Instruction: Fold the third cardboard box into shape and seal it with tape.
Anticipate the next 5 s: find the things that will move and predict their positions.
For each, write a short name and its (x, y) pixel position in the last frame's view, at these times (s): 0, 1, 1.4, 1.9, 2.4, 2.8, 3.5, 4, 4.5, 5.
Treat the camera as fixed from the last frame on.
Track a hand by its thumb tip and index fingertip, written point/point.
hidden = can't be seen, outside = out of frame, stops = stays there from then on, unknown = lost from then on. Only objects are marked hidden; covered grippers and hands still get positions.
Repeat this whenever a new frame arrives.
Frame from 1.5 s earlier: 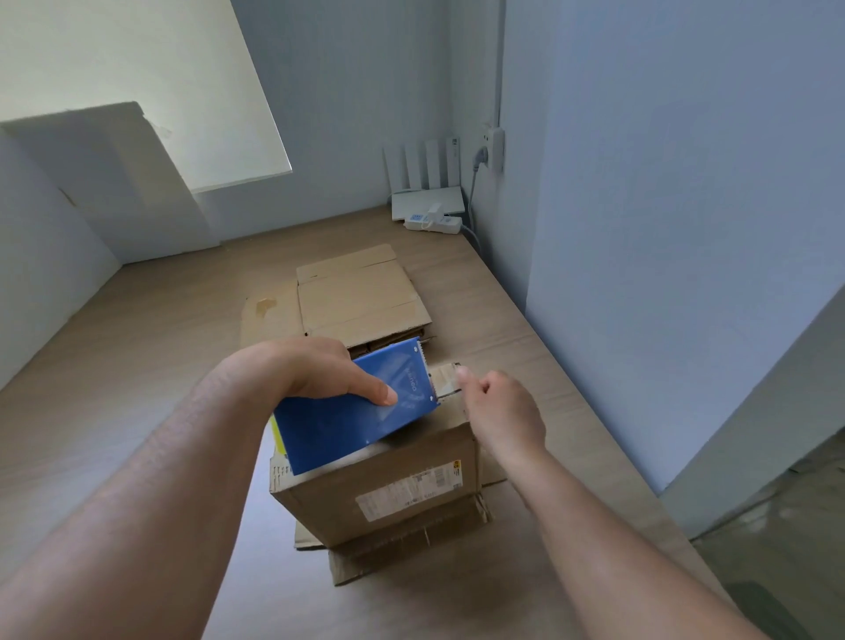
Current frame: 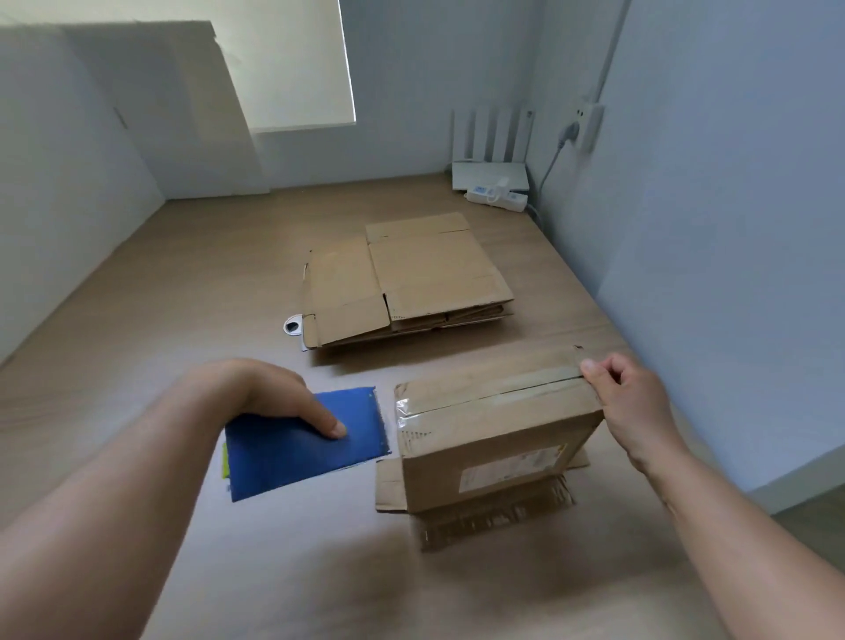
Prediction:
brown cardboard box: (491, 442) (535, 456) (547, 453) (548, 457) (545, 456) (596, 497) (580, 460) (550, 430) (510, 419) (515, 419)
blue tape dispenser: (306, 442) (293, 494) (293, 494) (293, 494) (293, 494) (293, 494) (293, 494) (293, 494) (301, 468) (380, 428)
left hand: (333, 443)/(292, 442) (437, 398)/(397, 385) (466, 371)/(388, 404) (393, 388)/(398, 408) (421, 385)/(395, 399) (543, 564)/(462, 471) (563, 472)/(458, 384) (416, 491)/(407, 418) (321, 471)/(265, 477) (402, 427)/(376, 433)
right hand: (584, 360)/(597, 390) (583, 359)/(597, 390) (549, 359)/(591, 380) (588, 352)/(591, 383) (580, 347)/(579, 379) (530, 331)/(563, 361) (509, 430)/(487, 392) (503, 447)/(487, 387) (500, 449)/(502, 378) (497, 450)/(487, 383)

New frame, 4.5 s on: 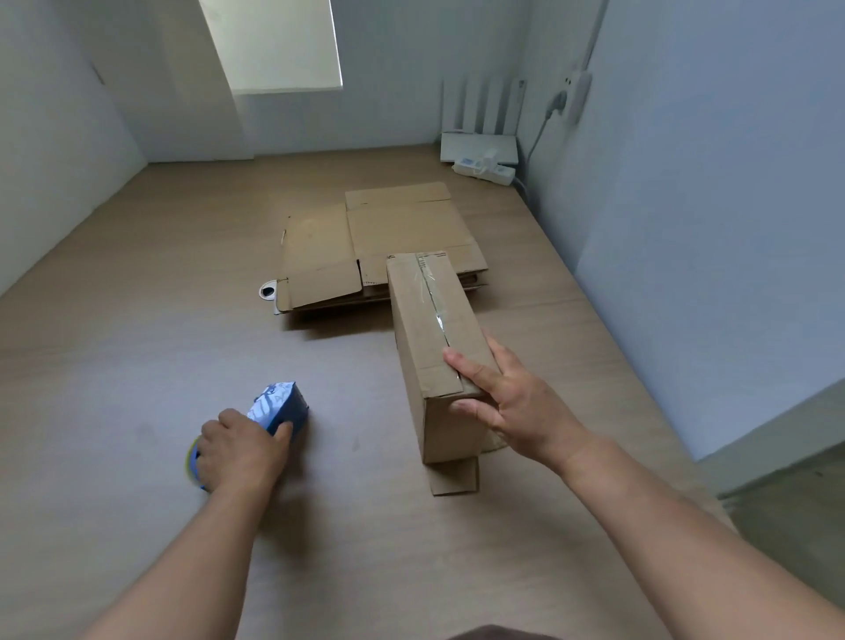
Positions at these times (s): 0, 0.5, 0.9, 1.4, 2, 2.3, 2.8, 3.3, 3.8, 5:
brown cardboard box: (440, 363) (441, 362) (458, 361) stops
blue tape dispenser: (264, 422) (329, 379) (373, 380) (373, 391) (385, 390) (322, 431) (367, 417) (342, 417) (368, 434) (367, 414)
left hand: (283, 426)/(228, 429) (348, 377)/(330, 387) (386, 407)/(378, 389) (391, 415)/(381, 397) (395, 404)/(389, 390) (338, 436)/(329, 438) (382, 415)/(375, 415) (365, 417)/(341, 417) (407, 426)/(362, 429) (411, 400)/(363, 408)
right hand: (448, 404)/(455, 336) (445, 404)/(440, 340) (465, 364)/(454, 304) (453, 328)/(450, 326) (473, 322)/(468, 337) (514, 353)/(511, 371) (461, 311)/(460, 324) (514, 331)/(515, 347) (522, 343)/(516, 351) (532, 366)/(534, 385)

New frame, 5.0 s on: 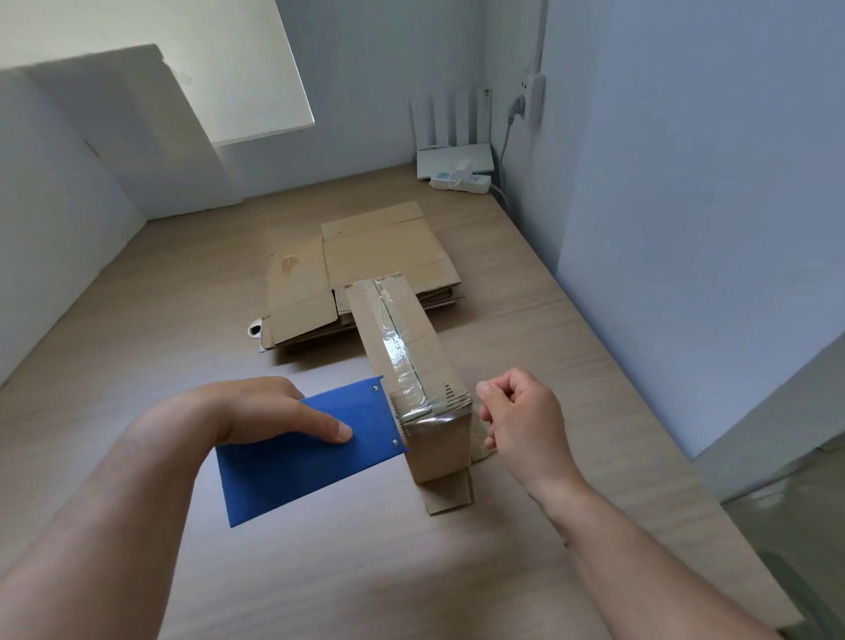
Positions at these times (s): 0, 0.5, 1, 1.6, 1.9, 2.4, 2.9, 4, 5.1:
brown cardboard box: (420, 385) (420, 385) (418, 383) (406, 388) (405, 387) (406, 394) (394, 392) (405, 386) (399, 378)
blue tape dispenser: (309, 451) (317, 454) (326, 453) (287, 472) (294, 473) (237, 554) (252, 531) stops
left hand: (349, 433)/(318, 442) (355, 435)/(327, 447) (360, 433)/(330, 445) (304, 464)/(293, 473) (334, 449)/(296, 462) (246, 520)/(233, 513) (317, 461)/(280, 432) (404, 406)/(380, 395) (360, 409)/(360, 414)
right hand: (484, 382)/(484, 402) (469, 407)/(491, 424) (455, 379)/(463, 397) (456, 379)/(466, 403) (451, 378)/(461, 402) (453, 376)/(463, 402) (435, 377)/(455, 404) (412, 410)/(449, 397) (429, 399)/(422, 377)

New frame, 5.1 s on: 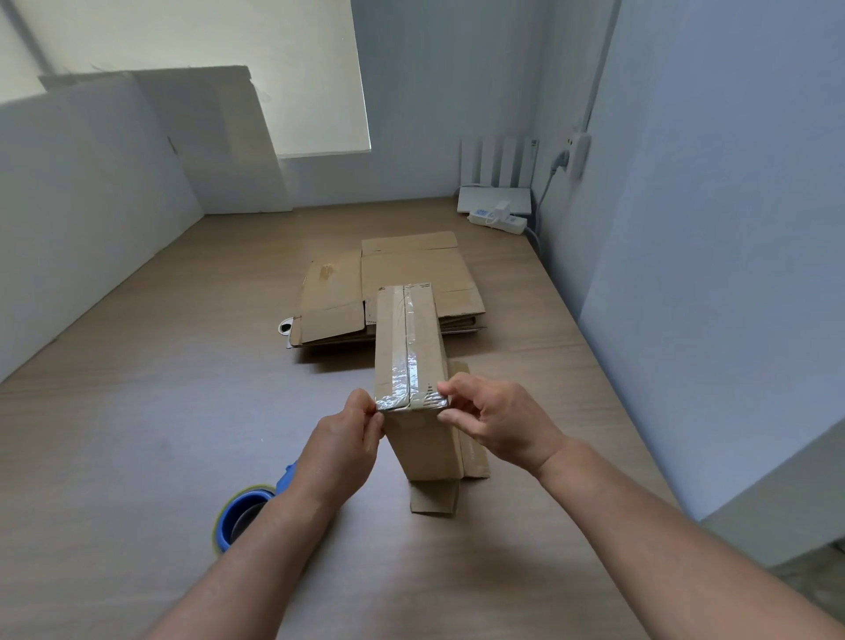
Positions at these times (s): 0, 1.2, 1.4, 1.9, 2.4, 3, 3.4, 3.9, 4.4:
brown cardboard box: (416, 389) (429, 386) (430, 386) (431, 394) (455, 416) (457, 381) (454, 345) (401, 355) (378, 365)
left hand: (376, 411)/(375, 417) (401, 417)/(404, 393) (408, 418)/(406, 396) (370, 375)/(334, 309) (420, 414)/(393, 332) (447, 347)/(425, 350) (425, 338)/(437, 342) (343, 375)/(354, 372) (294, 384)/(314, 373)
right hand: (442, 412)/(438, 391) (464, 407)/(462, 392) (455, 410)/(459, 392) (456, 417)/(472, 325) (519, 418)/(507, 339) (459, 349)/(494, 324) (435, 346)/(475, 284) (424, 382)/(433, 336) (451, 398)/(466, 390)

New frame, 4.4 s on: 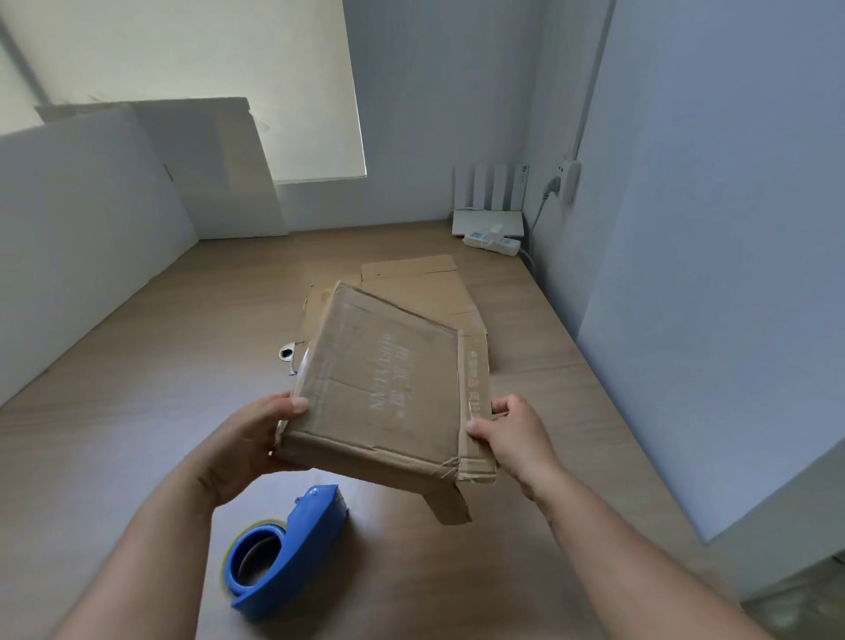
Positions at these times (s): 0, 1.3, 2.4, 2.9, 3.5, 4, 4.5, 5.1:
brown cardboard box: (392, 393) (428, 412) (430, 411) (426, 408) (423, 404) stops
blue tape dispenser: (284, 552) (284, 552) (304, 541) (294, 524) (311, 449) (315, 454) (251, 454) (250, 441)
left hand: (317, 418)/(329, 404) (421, 427)/(406, 384) (320, 490)/(282, 499) (311, 536)/(258, 543) (320, 494)/(323, 452) (313, 494)/(342, 457) (250, 470)/(288, 459) (283, 444)/(278, 452)
right hand: (464, 424)/(477, 416) (432, 429)/(438, 381) (445, 441)/(446, 395) (439, 432)/(445, 384) (427, 413)/(442, 372) (403, 387)/(401, 390) (451, 369)/(454, 385) (490, 405)/(488, 420)

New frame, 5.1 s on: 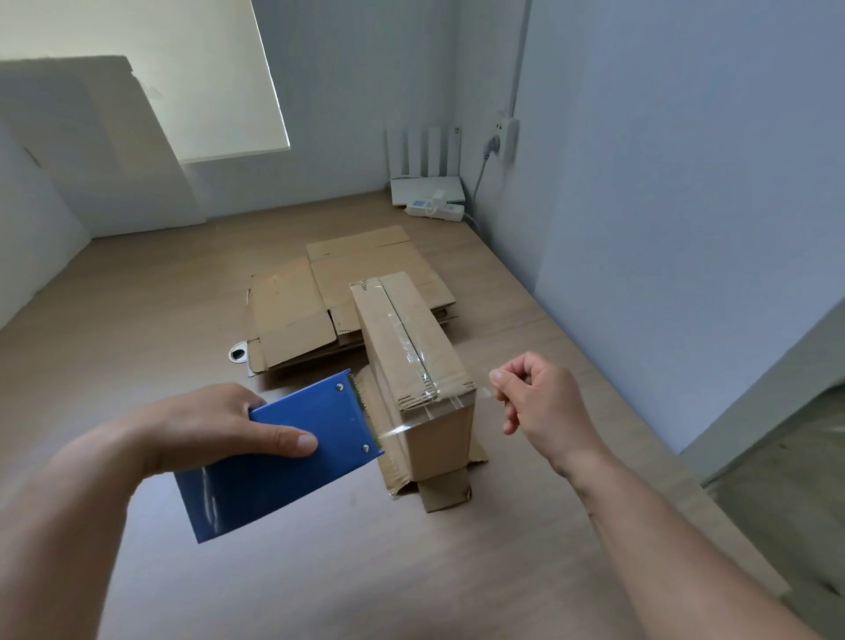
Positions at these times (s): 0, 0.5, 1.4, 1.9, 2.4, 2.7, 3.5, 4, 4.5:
blue tape dispenser: (280, 457) (312, 453) (325, 458) (299, 525) (285, 544) stops
left hand: (309, 452)/(283, 462) (356, 438)/(313, 453) (367, 429)/(316, 439) (313, 527)/(293, 524) (412, 398)/(415, 393) (413, 380)/(411, 431) (397, 415)/(404, 421) (403, 403)/(404, 408) (403, 405)/(394, 371)
right hand: (495, 369)/(497, 384) (475, 393)/(484, 402) (455, 381)/(468, 403) (453, 381)/(469, 402) (457, 378)/(474, 394) (437, 373)/(473, 386) (473, 390)/(473, 397) (475, 384)/(478, 380) (468, 385)/(457, 368)

